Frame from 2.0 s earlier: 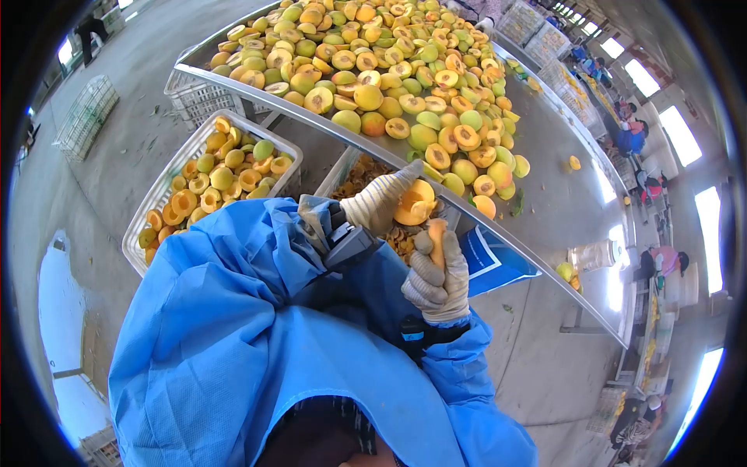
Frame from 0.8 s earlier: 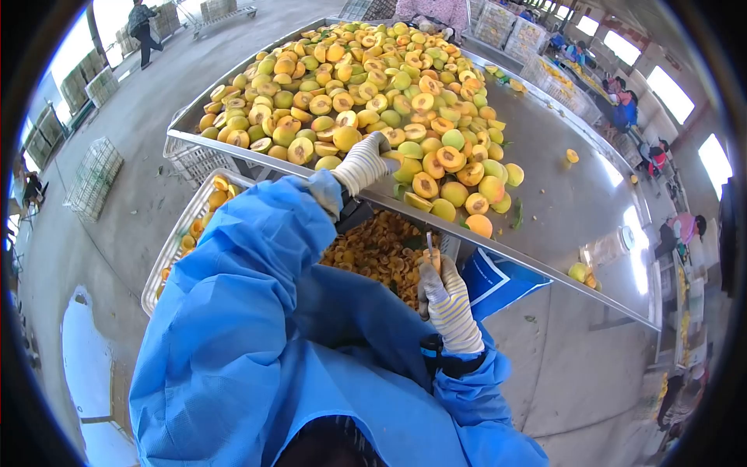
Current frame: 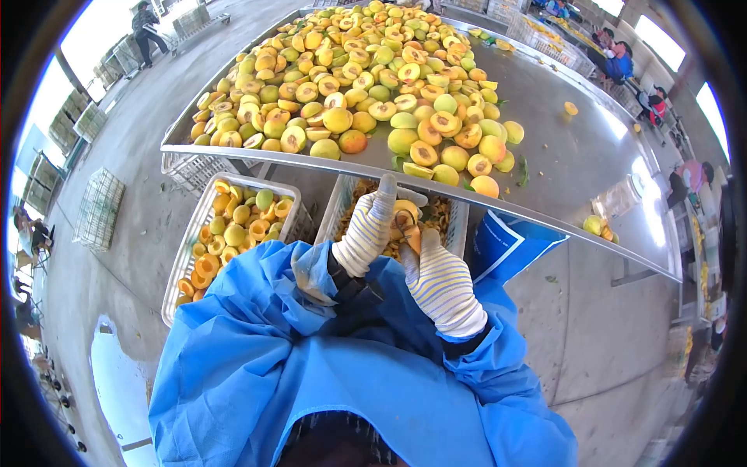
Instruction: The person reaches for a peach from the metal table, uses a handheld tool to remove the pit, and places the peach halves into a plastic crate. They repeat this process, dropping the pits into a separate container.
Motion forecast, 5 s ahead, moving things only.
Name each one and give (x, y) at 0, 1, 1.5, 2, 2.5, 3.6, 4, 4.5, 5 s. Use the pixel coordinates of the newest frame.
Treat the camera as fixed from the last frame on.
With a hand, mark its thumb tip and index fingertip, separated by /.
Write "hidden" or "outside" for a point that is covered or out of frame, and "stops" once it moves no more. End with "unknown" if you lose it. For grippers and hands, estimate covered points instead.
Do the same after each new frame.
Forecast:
wooden-handled pitting tool: (412, 235) (402, 243) (407, 241) (410, 239) (405, 246) (404, 257) (403, 254) (422, 241) (435, 231)
left hand: (388, 177)/(421, 203) (393, 179)/(412, 219) (393, 181)/(415, 215) (393, 184)/(421, 207) (411, 196)/(422, 217) (403, 193)/(426, 218) (404, 188)/(427, 209) (380, 174)/(405, 191) (278, 211)/(271, 199)
right hand: (405, 250)/(422, 246) (393, 259)/(398, 246) (396, 252)/(395, 249) (402, 253)/(406, 243) (397, 251)/(398, 243) (418, 244)/(399, 268) (409, 246)/(392, 265) (434, 236)/(411, 255) (425, 242)/(435, 242)

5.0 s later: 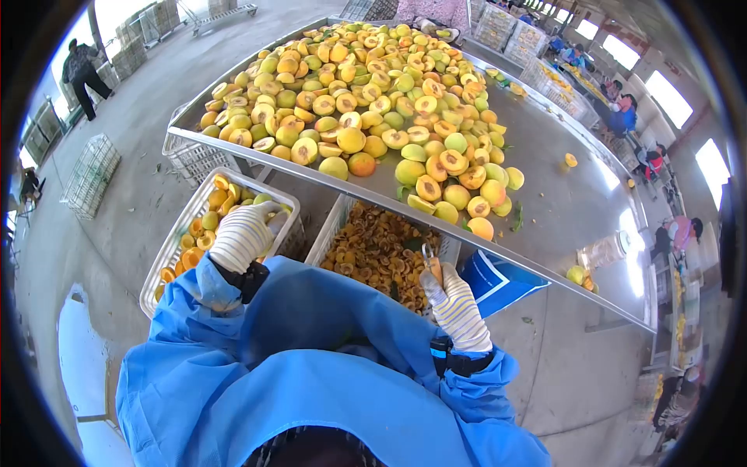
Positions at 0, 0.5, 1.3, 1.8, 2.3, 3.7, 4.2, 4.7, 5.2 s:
wooden-handled pitting tool: (433, 266) (423, 261) (423, 264) (413, 271) (415, 277) (411, 279) (433, 262) (405, 274) (411, 276)
yellow peach half: (351, 140) (356, 140) (410, 242) (410, 247) (416, 254) (415, 250) (398, 231) (407, 246) (407, 250)
left hand: (282, 222)/(276, 209) (360, 150)/(359, 120) (406, 211)/(422, 214) (403, 223)/(420, 228) (421, 230)/(430, 246) (414, 217)/(425, 235) (390, 205)/(410, 207) (405, 215)/(422, 231) (409, 220)/(425, 235)
right hand: (423, 276)/(430, 277) (414, 270)/(421, 272) (410, 276)/(424, 270) (403, 281)/(400, 279) (415, 277)/(404, 295) (424, 270)/(403, 291) (429, 267)/(417, 277) (399, 285)/(409, 277) (406, 286)/(418, 277)

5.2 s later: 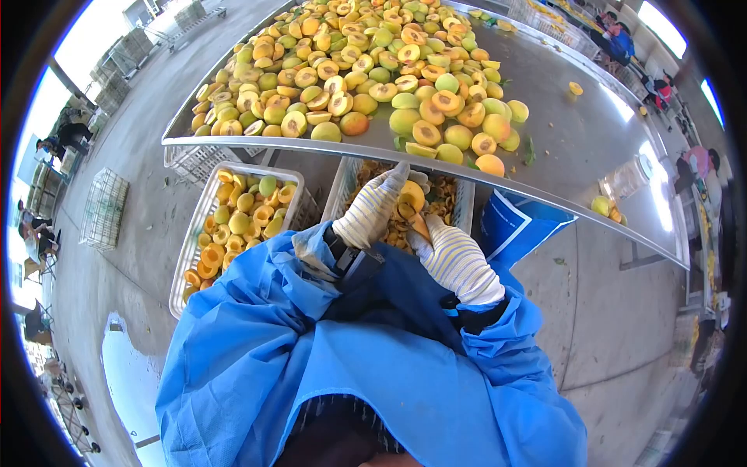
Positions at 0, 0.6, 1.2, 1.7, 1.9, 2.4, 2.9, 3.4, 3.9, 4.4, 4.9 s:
wooden-handled pitting tool: (418, 224) (433, 230) (425, 236) (426, 237) (428, 224) (429, 218) (419, 221) (411, 219) (411, 226) (440, 216) (436, 228)
yellow peach half: (410, 197) (355, 171) hidden hidden hidden hidden hidden hidden hidden hidden hidden
yellow peach half: (294, 124) (294, 124) (294, 124) (296, 124) (306, 110) (411, 195) (414, 198) (412, 197) (411, 197) (371, 182) hidden
left hand: (401, 164)/(424, 178) (344, 139)/(360, 144) (267, 140)/(259, 128) (306, 132)/(287, 119) (316, 111)/(297, 98) (396, 163)/(425, 174) (398, 167)/(420, 178) (406, 165)/(421, 175) (401, 161)/(419, 170) (355, 151)/(376, 153) (307, 137)/(306, 128)
right hand: (413, 235)/(426, 224) (432, 246)/(437, 240) (420, 247)/(437, 238) (418, 246)/(436, 238) (419, 239)/(431, 227) (422, 234)/(438, 227) (415, 235)/(430, 230) (408, 227)/(401, 246) (418, 214)/(403, 239) (434, 226)/(443, 216) (436, 240)/(440, 201)

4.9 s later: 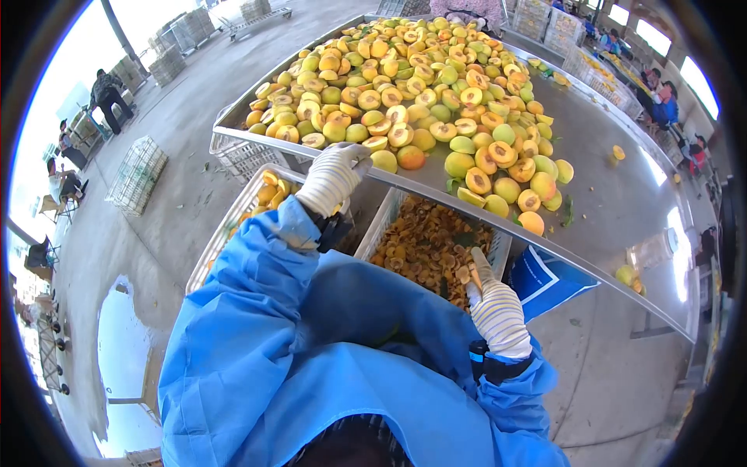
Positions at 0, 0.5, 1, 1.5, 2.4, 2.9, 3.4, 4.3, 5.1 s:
wooden-handled pitting tool: (475, 277) (477, 278) (472, 260) (470, 262) (459, 277) (462, 263) (454, 275) (464, 272) (451, 272)
yellow peach half: hidden (399, 115) (455, 221) (464, 247) (454, 255) (459, 253) (443, 262) (454, 255) (447, 256)
left hand: (367, 162)/(367, 153) (395, 135)/(399, 125) (448, 188)/(463, 199) (468, 219)/(481, 231) (466, 236)/(461, 247) (463, 221)/(471, 242) (459, 227)/(457, 253) (467, 226)/(470, 246) (462, 234)/(456, 255)
right hand: (473, 288)/(483, 251) (472, 287)/(485, 262) (463, 275)/(477, 258) (462, 277)/(476, 267) (451, 289)/(464, 284) (450, 278)/(454, 274) (446, 287)/(446, 286) (460, 277)/(449, 294) (444, 279)/(437, 292)

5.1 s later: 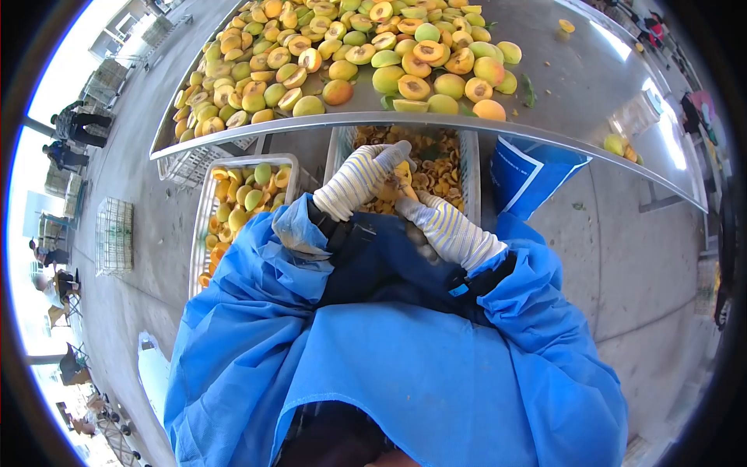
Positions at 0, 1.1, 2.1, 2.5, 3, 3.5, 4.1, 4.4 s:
wooden-handled pitting tool: (406, 190) (399, 188) (410, 193) (409, 191) (405, 188) (405, 190) (418, 161) (434, 195)
yellow peach half: (399, 174) (389, 162) (404, 158) (412, 151) (416, 152) (414, 153) (337, 134) hidden
left hand: (404, 145)/(411, 170) (389, 126)/(415, 148) (386, 137)/(419, 130) (379, 130)/(419, 124) (378, 124)/(419, 130) (375, 123)/(423, 128) (303, 119)/(333, 110) (222, 187)/(225, 182)
right hand: (399, 200)/(401, 217) (405, 170)/(397, 204) (421, 173)/(405, 208) (416, 176)/(404, 207) (406, 174)/(402, 207) (416, 174)/(402, 207) (421, 166)/(416, 179) (429, 175)/(426, 176)

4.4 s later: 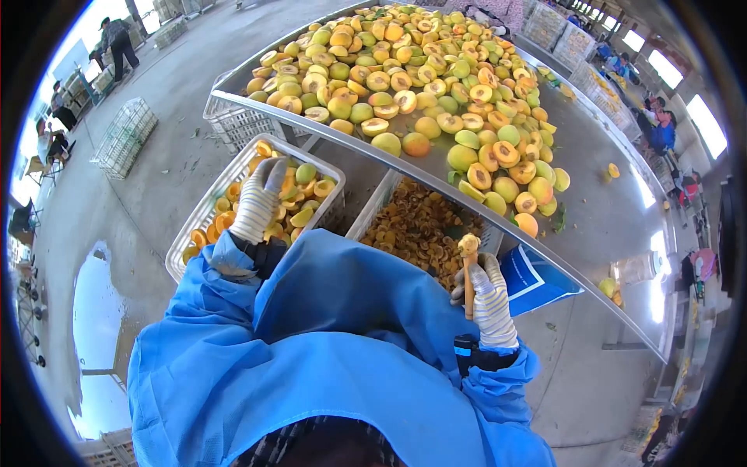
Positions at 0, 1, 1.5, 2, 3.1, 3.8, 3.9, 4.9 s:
wooden-handled pitting tool: (469, 277) (485, 251) (468, 254) (465, 257) (467, 255) (461, 262) (461, 263) (473, 244)
yellow peach half: hidden (439, 140) (460, 234) (463, 241) (472, 235) (466, 243) (464, 243) (462, 229)
left hand: (284, 170)/(286, 166) (436, 124)/(446, 124) (466, 208)/(477, 220) (477, 213)/(481, 231) (472, 221)/(475, 230) (470, 217)/(473, 235) (469, 217)/(472, 236) (460, 198)/(474, 215)
right hand: (475, 261)/(467, 258) (475, 259)/(482, 250) (460, 264)/(471, 258) (456, 267)/(469, 262) (462, 268)/(463, 265) (459, 266)/(444, 281) (460, 266)/(443, 284) (453, 251)/(465, 236)

